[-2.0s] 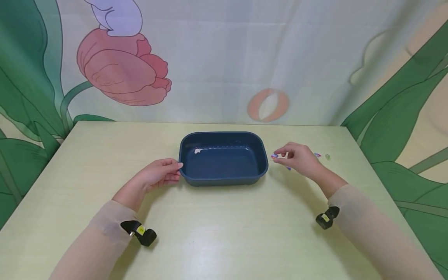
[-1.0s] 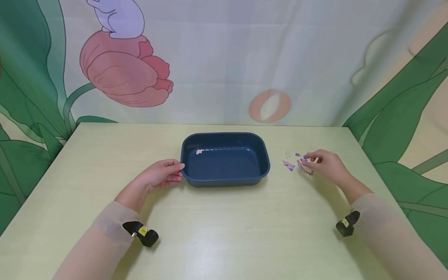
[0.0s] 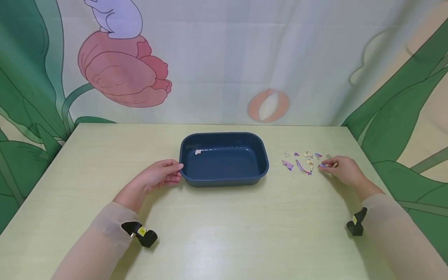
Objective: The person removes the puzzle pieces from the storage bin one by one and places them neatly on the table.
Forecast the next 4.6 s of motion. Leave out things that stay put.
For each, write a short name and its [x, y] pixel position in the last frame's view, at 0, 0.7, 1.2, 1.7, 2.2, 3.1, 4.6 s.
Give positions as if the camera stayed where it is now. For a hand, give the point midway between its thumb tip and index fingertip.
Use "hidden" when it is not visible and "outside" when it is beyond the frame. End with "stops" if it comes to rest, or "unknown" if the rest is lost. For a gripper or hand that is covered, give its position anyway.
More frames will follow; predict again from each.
small pink and white puzzle piece: [197, 152] [197, 152] [197, 152] [197, 152] [197, 152] [198, 152] [202, 160]
right hand: [313, 165] [312, 160] [284, 148] [245, 143] [210, 141] [201, 154] [202, 159]

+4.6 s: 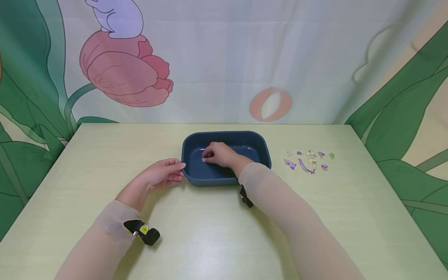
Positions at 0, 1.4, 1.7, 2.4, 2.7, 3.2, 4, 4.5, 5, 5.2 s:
small pink and white puzzle piece: [204, 159] [228, 158] [240, 157] [270, 157] [278, 158] [287, 161] [290, 170] [291, 172] [308, 162] [324, 157]
right hand: [204, 158] [228, 158] [239, 157] [267, 157] [274, 157] [284, 158] [291, 167] [283, 169] [300, 160] [314, 155]

